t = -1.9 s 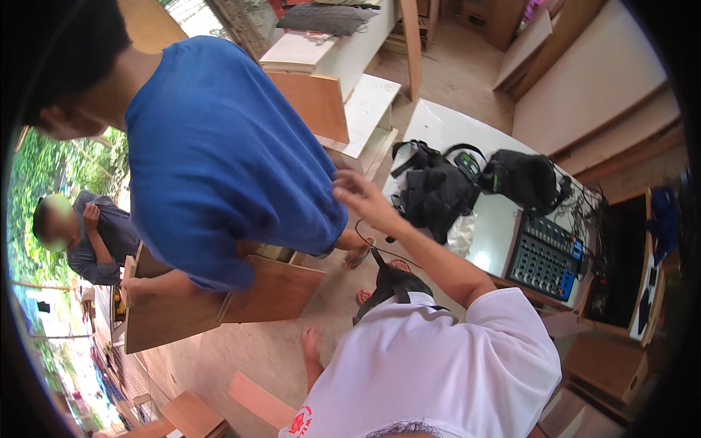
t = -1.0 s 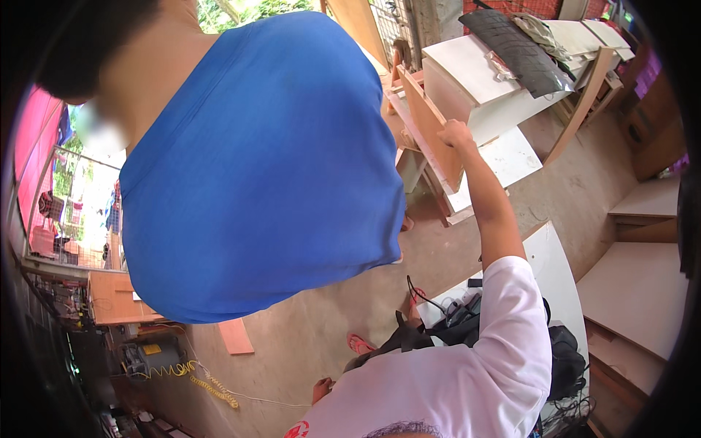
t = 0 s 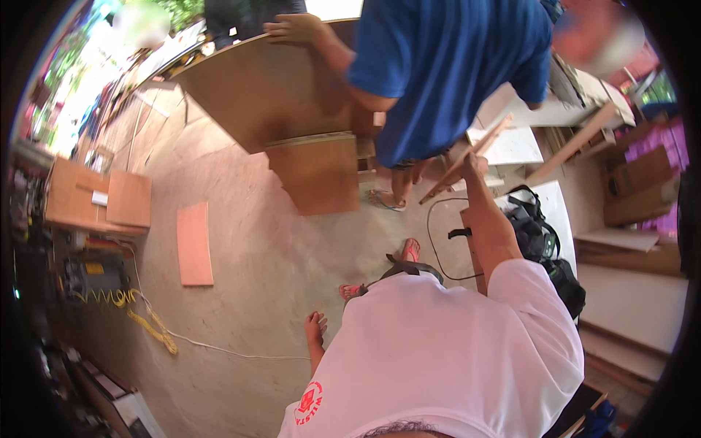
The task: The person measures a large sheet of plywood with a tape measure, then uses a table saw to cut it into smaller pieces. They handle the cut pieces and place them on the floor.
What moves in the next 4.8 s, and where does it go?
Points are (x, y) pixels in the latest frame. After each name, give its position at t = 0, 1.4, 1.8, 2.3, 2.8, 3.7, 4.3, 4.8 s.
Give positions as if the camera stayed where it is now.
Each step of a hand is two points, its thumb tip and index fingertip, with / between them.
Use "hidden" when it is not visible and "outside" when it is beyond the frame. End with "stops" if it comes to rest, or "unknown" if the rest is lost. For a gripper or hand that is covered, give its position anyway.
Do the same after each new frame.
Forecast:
small square plywood panel: (466, 159) (152, 281) (132, 246) (160, 268) (166, 272) (172, 270) stops
small square plywood panel: hidden hidden hidden (209, 91) (209, 91) (225, 104) (194, 102) (164, 151)
left hand: (316, 314)/(317, 312) (182, 343)/(183, 324) (143, 294)/(149, 282) (173, 281)/(173, 281) (176, 295)/(177, 294) (192, 291)/(195, 296) (197, 283)/(199, 286) (196, 283)/(198, 288)
right hand: (465, 153)/(469, 161) (177, 238)/(185, 246) (165, 206)/(171, 211) (212, 190)/(218, 189) (237, 93)/(249, 103) (266, 66)/(283, 65) (235, 100)/(250, 95) (207, 126)/(214, 127)

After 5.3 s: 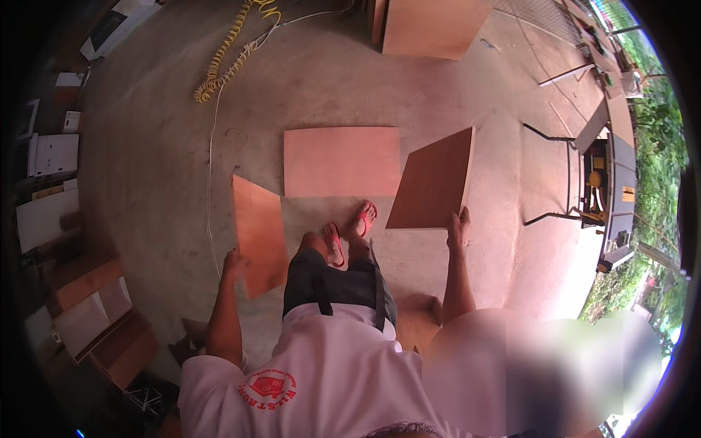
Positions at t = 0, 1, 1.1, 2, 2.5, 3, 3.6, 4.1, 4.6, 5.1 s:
small square plywood panel: (260, 235) (259, 165) (260, 165) (269, 169) (268, 169) (267, 169) (267, 169) (266, 169) (266, 169) (267, 162)
small square plywood panel: (435, 184) (374, 142) stops
left hand: (248, 258)/(247, 253) (250, 180)/(248, 176) (251, 179)/(249, 175) (264, 185)/(260, 179) (262, 183)/(259, 178) (261, 184)/(258, 179) (263, 185)/(258, 180) (261, 185)/(257, 179) (265, 182)/(257, 177) (263, 183)/(244, 175)
right hand: (452, 213)/(454, 208) (405, 173)/(418, 172) (405, 174)/(418, 173) (410, 171)/(424, 171) (410, 169)/(422, 170) (409, 171)/(421, 172) (406, 170)/(417, 170) stops

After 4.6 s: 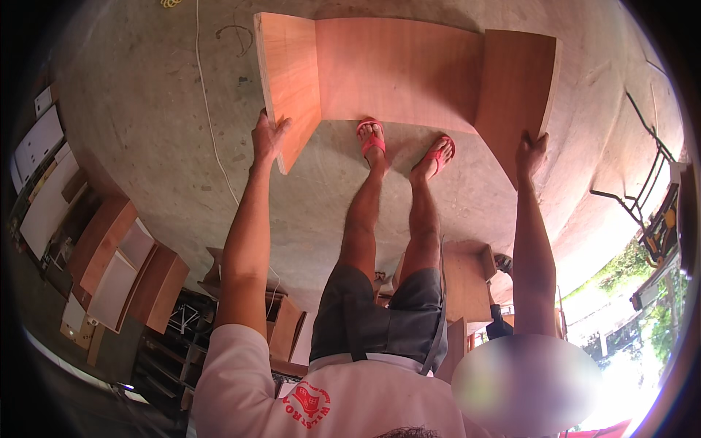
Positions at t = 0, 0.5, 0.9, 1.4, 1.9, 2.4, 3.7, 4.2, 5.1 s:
small square plywood panel: (515, 102) (514, 99) (506, 95) (521, 87) (539, 113) (529, 104) stops
left hand: (290, 120)/(276, 109) (288, 136)/(251, 125) (385, 239)/(364, 216) (440, 194)/(433, 163) (438, 177)/(434, 146) stops
right hand: (524, 130)/(536, 135) (521, 129)/(533, 132) (509, 128)/(517, 121) (521, 130)/(524, 121) (541, 154)/(546, 147) (533, 147)/(536, 140) (528, 152)/(533, 144) stops

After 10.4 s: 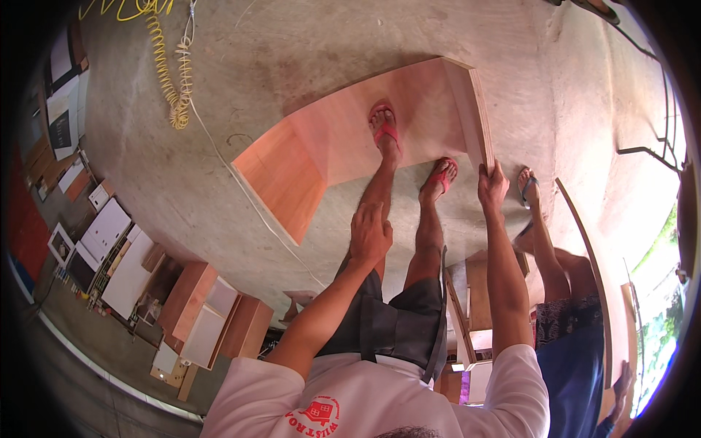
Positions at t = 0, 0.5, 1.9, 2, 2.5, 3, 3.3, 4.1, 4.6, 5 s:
left hand: (386, 224)/(379, 203) (385, 223)/(379, 204) (357, 206)/(346, 191) (345, 209)/(333, 195) (327, 269)/(314, 252) (318, 272)/(309, 257) (312, 285)/(306, 272) (376, 322)/(377, 313) (368, 319)/(368, 316) (378, 331)/(378, 325)
right hand: (482, 164)/(492, 155) (482, 165)/(491, 150) (441, 256)/(451, 254) (438, 256)/(445, 251) (469, 298)/(471, 293) (456, 304)/(460, 294) (437, 310)/(441, 301) (452, 342)/(454, 334) (421, 344)/(421, 341) (429, 351)/(429, 346)

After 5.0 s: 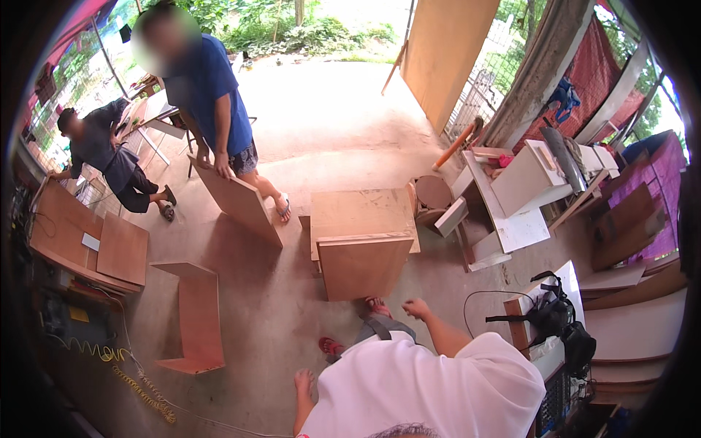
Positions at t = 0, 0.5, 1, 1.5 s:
left hand: (307, 370)/(306, 368) (331, 352)/(330, 352) (345, 352)/(337, 354) (363, 380)/(350, 381)
right hand: (401, 307)/(403, 309) (419, 267)/(420, 269) (443, 268)/(443, 271) (446, 288)/(445, 292)

